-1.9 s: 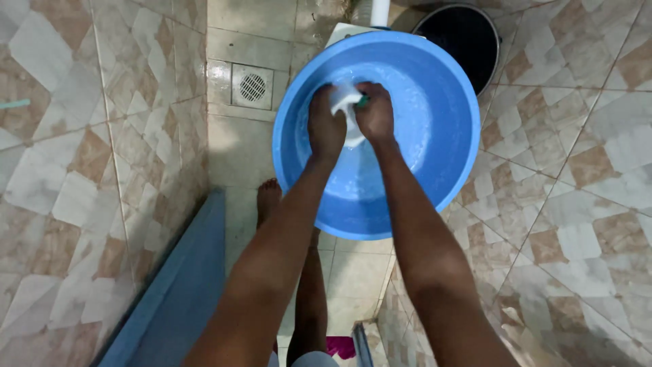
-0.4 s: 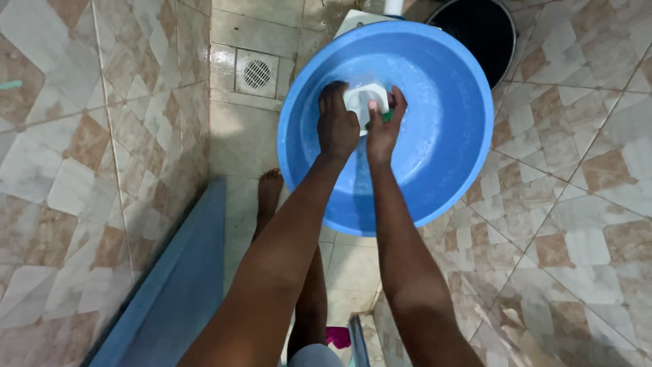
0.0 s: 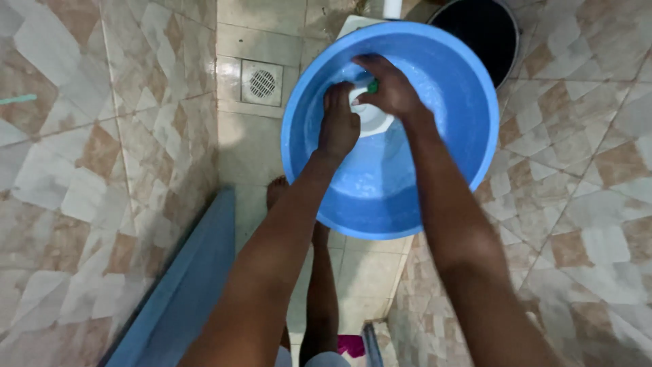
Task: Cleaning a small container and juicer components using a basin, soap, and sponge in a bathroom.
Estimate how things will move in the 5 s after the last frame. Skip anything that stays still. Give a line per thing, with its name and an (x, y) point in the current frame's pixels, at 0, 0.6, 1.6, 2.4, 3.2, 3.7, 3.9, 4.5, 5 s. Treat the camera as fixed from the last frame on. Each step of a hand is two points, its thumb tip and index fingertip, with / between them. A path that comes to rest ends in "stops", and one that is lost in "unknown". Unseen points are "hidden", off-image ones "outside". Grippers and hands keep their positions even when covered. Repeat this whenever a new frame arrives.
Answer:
white plastic container: (371, 113) (354, 120) (362, 135) (360, 134) (355, 136) (356, 135) (352, 145) (357, 148) (356, 155)
green scouring sponge: (373, 87) (376, 126) (449, 109) (374, 139) hidden hidden hidden hidden (408, 180)
left hand: (349, 116)/(352, 85) (341, 138)/(338, 110) (358, 124)/(342, 102) (343, 122)/(347, 110) (334, 130)/(338, 120) (336, 131)/(341, 121) (334, 135)/(337, 124) (338, 136)/(344, 128) (340, 136)/(345, 128)
right hand: (355, 98)/(362, 50) (360, 123)/(375, 105) (406, 117)/(415, 108) (371, 147)/(377, 141) (336, 153)/(337, 150) (344, 139)/(344, 138) (331, 153)/(338, 154) (340, 162)/(346, 165) (412, 175)/(422, 164)

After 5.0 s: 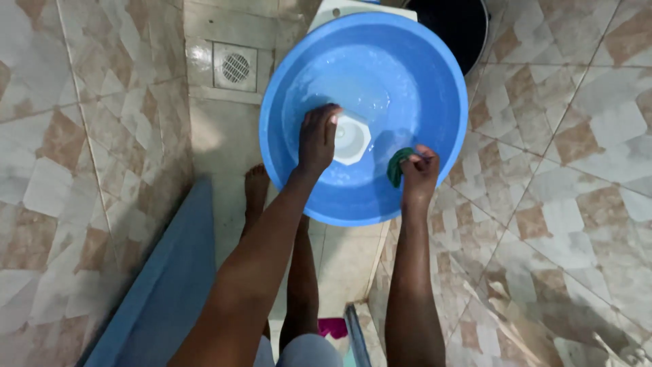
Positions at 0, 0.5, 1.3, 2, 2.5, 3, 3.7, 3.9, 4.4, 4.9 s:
white plastic container: (348, 138) (350, 114) (351, 112) (358, 146) (382, 142) (422, 264) outside outside outside outside
green scouring sponge: (399, 165) (371, 132) (358, 107) hidden hidden (387, 173) stops
left hand: (332, 118)/(338, 110) (368, 148)/(326, 95) (363, 142)/(338, 90) (341, 126)/(343, 136) (350, 127)/(337, 113) (406, 254)/(413, 228) outside/(394, 335) outside/(380, 341) outside/(391, 350) outside
right hand: (404, 160)/(414, 149) (377, 124)/(381, 118) (356, 70)/(353, 79) (377, 148)/(384, 128) (399, 142)/(428, 122) (456, 276)/(464, 250) outside outside outside outside

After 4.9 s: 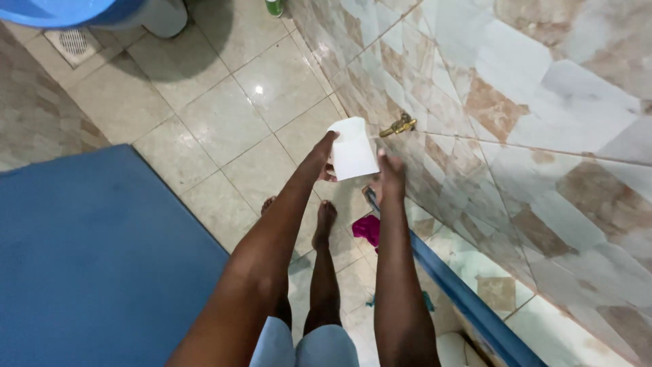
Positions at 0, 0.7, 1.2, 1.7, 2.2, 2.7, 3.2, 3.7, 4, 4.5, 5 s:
white plastic container: (352, 149) (359, 121) (358, 140) (236, 99) (185, 71) (189, 77) (270, 114) (332, 137) (326, 133) (328, 126) (335, 133)
green scouring sponge: outside outside outside outside outside (151, 5) (318, 85) (373, 139) (339, 110) (347, 118) (344, 108)
left hand: (338, 132)/(345, 141) (354, 105)/(344, 108) (368, 142)/(360, 122) (237, 80)/(214, 63) (175, 54)/(159, 44) (179, 64)/(170, 52) (274, 116)/(268, 103) (333, 145)/(325, 129) (333, 145)/(333, 134) (332, 139)/(333, 124) (332, 150)/(336, 135)
right hand: (381, 153)/(379, 156) (372, 131)/(367, 129) (378, 135)/(386, 133) (227, 65)/(233, 39) outside (157, 9)/outside (343, 75)/(325, 78) (381, 129)/(381, 118) (339, 102)/(338, 98) (338, 120)/(342, 113) (342, 107)/(337, 100)

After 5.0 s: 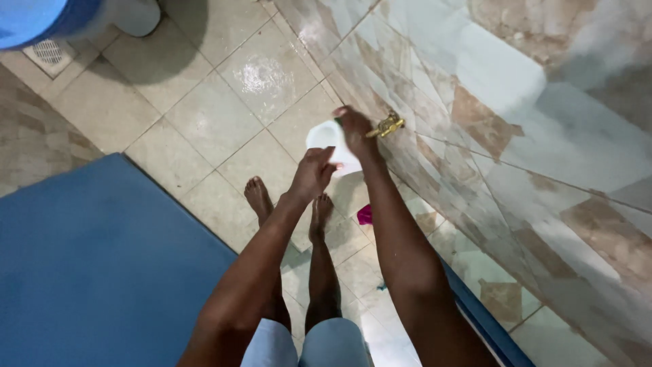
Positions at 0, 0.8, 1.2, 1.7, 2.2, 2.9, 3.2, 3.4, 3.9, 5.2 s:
white plastic container: (332, 146) (340, 151) (325, 154) (312, 136) (338, 142) (335, 128) (339, 129) (343, 123) (326, 124) (337, 140)
green scouring sponge: (338, 120) (345, 125) (330, 129) hidden hidden (368, 118) (363, 133) (368, 130) (371, 135) (355, 119)
left hand: (331, 161)/(334, 147) (343, 170)/(336, 154) (342, 171)/(336, 155) (335, 157)/(331, 151) (339, 167)/(338, 153) (323, 113)/(328, 125) (308, 118)/(324, 125) (312, 116)/(326, 121) (318, 115)/(319, 115) (340, 119)/(338, 135)
right hand: (336, 119)/(331, 112) (346, 127)/(344, 123) (338, 120)/(340, 124) (325, 125)/(327, 116) (340, 106)/(340, 112) (370, 105)/(369, 102) (355, 128)/(360, 117) (363, 125)/(370, 117) (384, 121)/(373, 126) (360, 115)/(359, 115)

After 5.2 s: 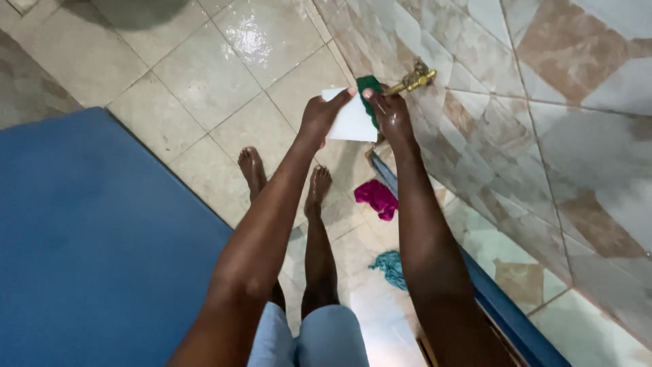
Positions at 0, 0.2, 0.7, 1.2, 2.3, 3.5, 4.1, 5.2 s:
white plastic container: (349, 115) (355, 111) (350, 119) (348, 90) (345, 89) (341, 83) (349, 82) (341, 69)
green scouring sponge: (369, 94) (378, 90) (375, 83) (386, 75) (367, 95) (372, 75) (386, 83) (377, 77)
brass tap: (417, 79) (417, 79) (417, 79) (417, 79) (417, 79) (417, 79) (379, 54) (384, 48)
left hand: (356, 93)/(350, 110) (352, 85)/(353, 101) (352, 91)/(347, 114) (366, 104)/(353, 106) (346, 78)/(341, 85) (326, 73)/(333, 73) (337, 69)/(340, 73) (350, 73)/(333, 71)
right hand: (374, 91)/(371, 90) (382, 79)/(374, 82) (373, 84)/(393, 63) (385, 70)/(382, 87) (368, 88)/(364, 85) (379, 78)/(379, 74) (384, 54)/(390, 41) (397, 23)/(381, 63)

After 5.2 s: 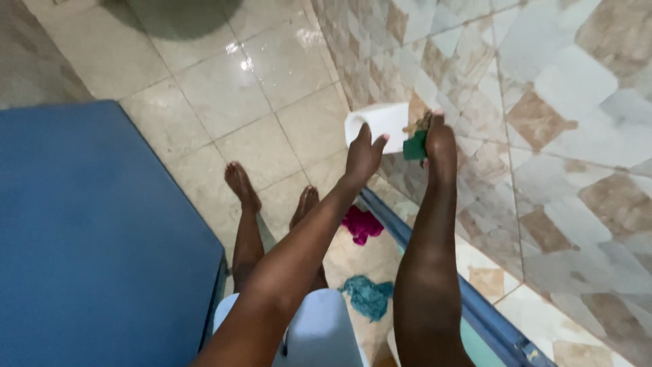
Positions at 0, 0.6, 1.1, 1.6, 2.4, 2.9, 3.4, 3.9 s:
white plastic container: (379, 127) (338, 133) (213, 92) (141, 2) outside (209, 10) (231, 81) (256, 107)
green scouring sponge: (415, 146) (375, 171) (299, 116) (201, 44) outside hidden hidden hidden
blue plastic basin: hidden outside outside outside outside (201, 43) (224, 115) (260, 152)
brass tap: (423, 122) (446, 145) stops
left hand: (388, 134)/(370, 127) (335, 128)/(327, 127) (177, 87)/(201, 89) (145, 20)/(132, 13) (111, 26)/(105, 20) (158, 122)/(143, 111) (188, 161)/(164, 154) (215, 171)/(221, 172)
right hand: (443, 109)/(420, 135) (381, 148)/(391, 150) (207, 102)/(227, 80) outside/(177, 6) outside (211, 1)/(230, 9) (226, 75)/(244, 59) (239, 112)/(247, 94)

